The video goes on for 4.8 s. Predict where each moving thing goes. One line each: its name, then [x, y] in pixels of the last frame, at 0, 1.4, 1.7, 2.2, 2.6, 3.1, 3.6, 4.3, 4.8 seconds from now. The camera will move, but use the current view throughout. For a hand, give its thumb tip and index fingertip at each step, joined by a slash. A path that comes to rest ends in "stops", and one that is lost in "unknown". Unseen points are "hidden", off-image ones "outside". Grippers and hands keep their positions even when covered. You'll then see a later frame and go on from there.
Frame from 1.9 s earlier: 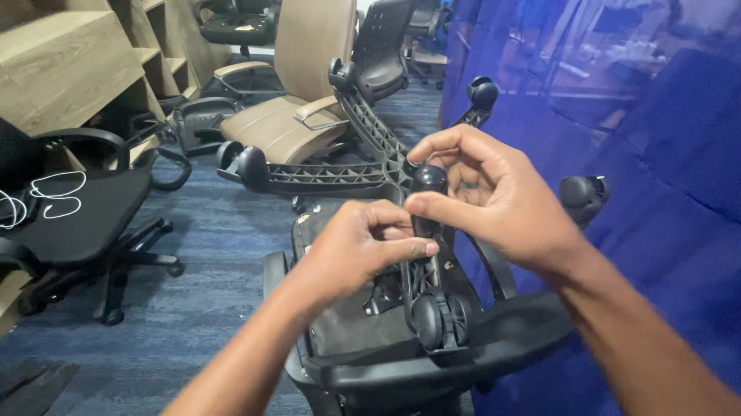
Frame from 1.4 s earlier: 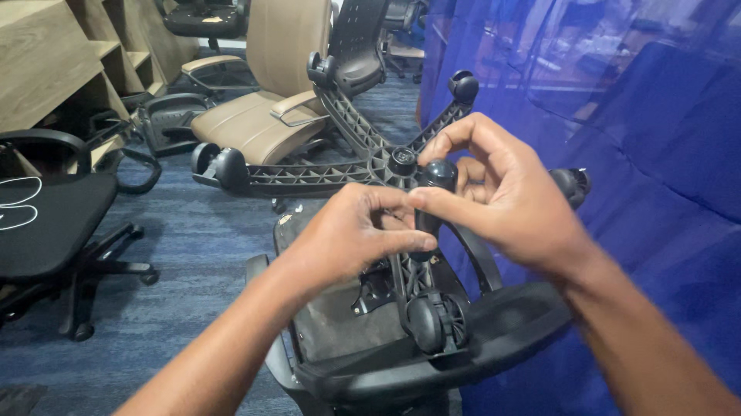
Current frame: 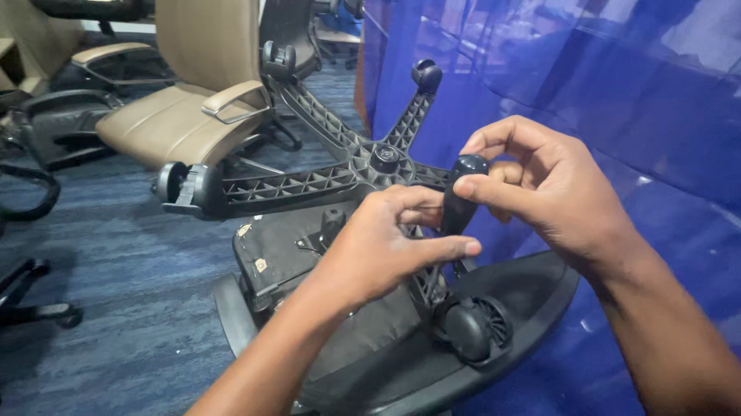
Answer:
black-handled screwdriver: [462, 196] [491, 226] [505, 215] [514, 219] [517, 214] [512, 220] [496, 214] [465, 218] [465, 211]
left hand: [465, 251]/[456, 220] [493, 276]/[479, 233] [497, 246]/[478, 217] [499, 249]/[491, 229] [500, 245]/[494, 227] [502, 250]/[496, 218] [488, 253]/[480, 219] [446, 241]/[457, 215] [450, 221]/[455, 192]
right hand: [462, 184]/[463, 156] [511, 233]/[492, 192] [540, 214]/[495, 180] [543, 215]/[506, 192] [554, 213]/[508, 184] [537, 215]/[520, 189] [526, 219]/[503, 179] [483, 217]/[483, 171] [470, 252]/[455, 235]

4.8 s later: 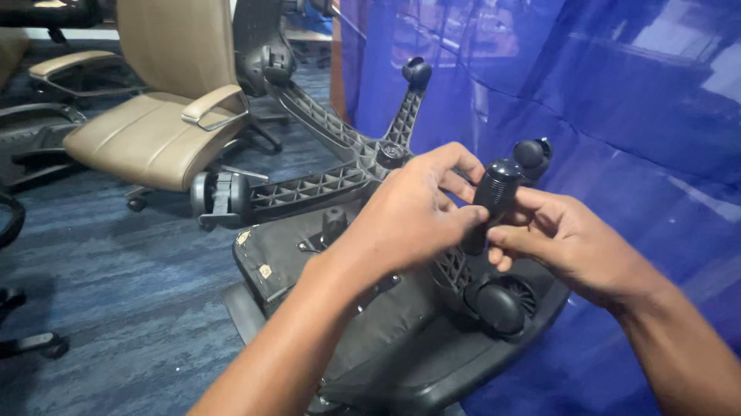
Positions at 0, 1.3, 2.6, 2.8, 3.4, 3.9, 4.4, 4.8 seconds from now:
black-handled screwdriver: [493, 198] [521, 204] [498, 207] [510, 212] [506, 208] [512, 208] [503, 207] [494, 199]
left hand: [490, 208]/[488, 181] [553, 196]/[503, 177] [548, 198]/[505, 178] [564, 209]/[550, 172] [545, 197]/[536, 174] [559, 204]/[565, 138] [542, 199]/[542, 162] [519, 183]/[496, 161]
right hand: [498, 235]/[478, 221] [481, 240]/[470, 219] [474, 247]/[481, 230] [494, 252]/[465, 220] [496, 238]/[464, 209] [497, 247]/[468, 231] [500, 237]/[470, 216] [486, 233]/[481, 215]

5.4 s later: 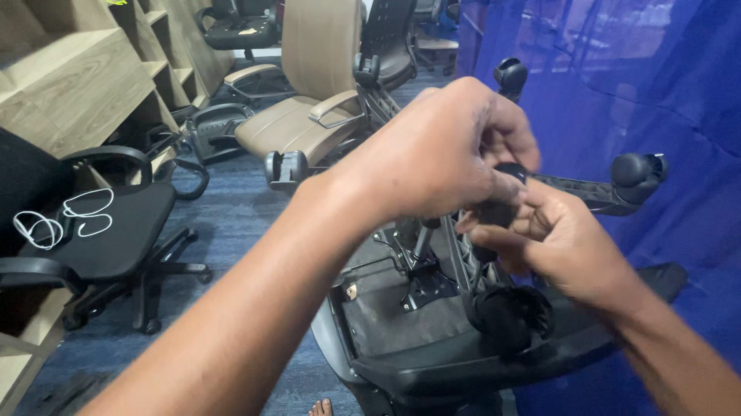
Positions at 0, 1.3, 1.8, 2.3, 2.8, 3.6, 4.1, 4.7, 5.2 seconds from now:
left hand: [524, 196]/[518, 164] [514, 184]/[509, 151] [514, 183]/[517, 146] [494, 186]/[485, 165] [484, 180]/[521, 170] [523, 186]/[518, 160] [509, 176]/[500, 151] [505, 168]/[483, 152] [500, 183]/[498, 149]
right hand: [480, 243]/[472, 213] [497, 233]/[475, 220] [499, 234]/[477, 220] [493, 231]/[470, 210] [485, 228]/[480, 208] [483, 235]/[479, 205] [489, 222]/[486, 207] [497, 227]/[490, 200] [502, 222]/[491, 200]

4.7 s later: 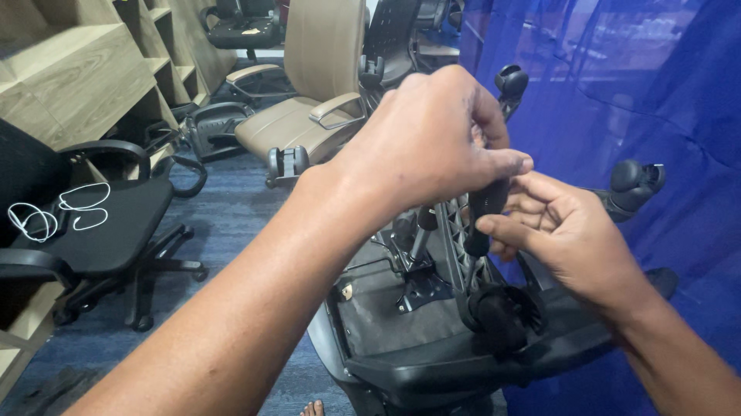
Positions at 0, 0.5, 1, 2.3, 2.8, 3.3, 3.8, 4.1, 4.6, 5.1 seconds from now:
black-handled screwdriver: [487, 199] [490, 203] [493, 199] [492, 200] [496, 200] [502, 209] [487, 202] [491, 197] [498, 204] [491, 195]
left hand: [503, 167]/[482, 152] [498, 182]/[497, 149] [504, 178]/[530, 152] [501, 180]/[493, 152] [519, 192]/[563, 159] [503, 191]/[530, 173] [503, 193]/[534, 157] [504, 177]/[514, 138] [494, 197]/[534, 170] [518, 156]/[511, 134]
right hand: [494, 227]/[488, 200] [498, 222]/[488, 200] [496, 231]/[478, 212] [495, 228]/[486, 220] [481, 237]/[465, 216] [467, 248]/[466, 222] [463, 241]/[472, 220] [487, 242]/[469, 233] [476, 251]/[464, 227] [459, 236]/[493, 234]

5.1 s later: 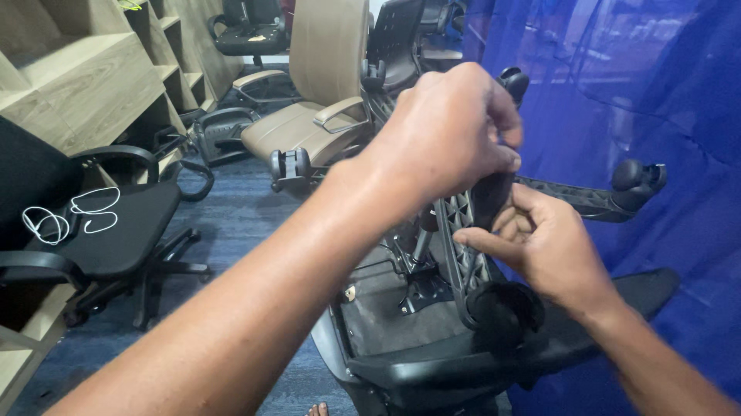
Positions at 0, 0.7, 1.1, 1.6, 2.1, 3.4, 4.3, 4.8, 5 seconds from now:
black-handled screwdriver: [491, 194] [489, 201] [479, 195] [486, 196] [492, 201] [488, 198] [500, 210] [490, 207] [485, 203]
left hand: [516, 156]/[509, 134] [518, 184]/[513, 162] [507, 166]/[486, 153] [502, 164]/[492, 149] [501, 176]/[503, 156] [497, 182]/[529, 157] [519, 192]/[504, 162] [512, 191]/[505, 174] [500, 186]/[515, 164]
right hand: [460, 236]/[494, 233] [461, 241]/[477, 235] [481, 242]/[475, 224] [483, 236]/[466, 207] [482, 243]/[467, 216] [492, 235]/[475, 213] [468, 242]/[477, 227] [476, 239]/[490, 229] [478, 243]/[464, 227]

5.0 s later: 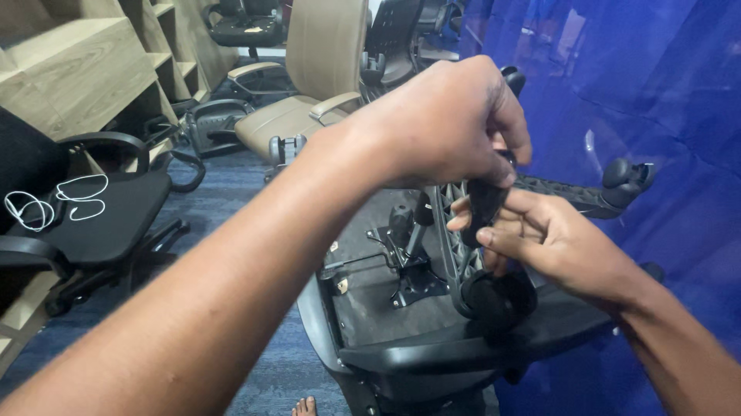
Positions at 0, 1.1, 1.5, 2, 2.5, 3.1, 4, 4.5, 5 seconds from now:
black-handled screwdriver: [487, 198] [492, 200] [486, 202] [492, 205] [493, 201] [495, 190] [503, 195] [507, 195] [497, 201]
left hand: [504, 180]/[519, 158] [503, 186]/[515, 160] [504, 182]/[490, 162] [523, 189]/[523, 152] [534, 188]/[539, 151] [520, 158]/[493, 147] [515, 181]/[543, 149] [527, 172]/[549, 146] [506, 180]/[529, 155]
right hand: [479, 237]/[465, 221] [488, 232]/[464, 205] [473, 233]/[486, 215] [486, 234]/[481, 204] [477, 233]/[479, 205] [493, 219]/[485, 197] [499, 227]/[487, 201] [506, 224]/[495, 206] [507, 235]/[500, 233]

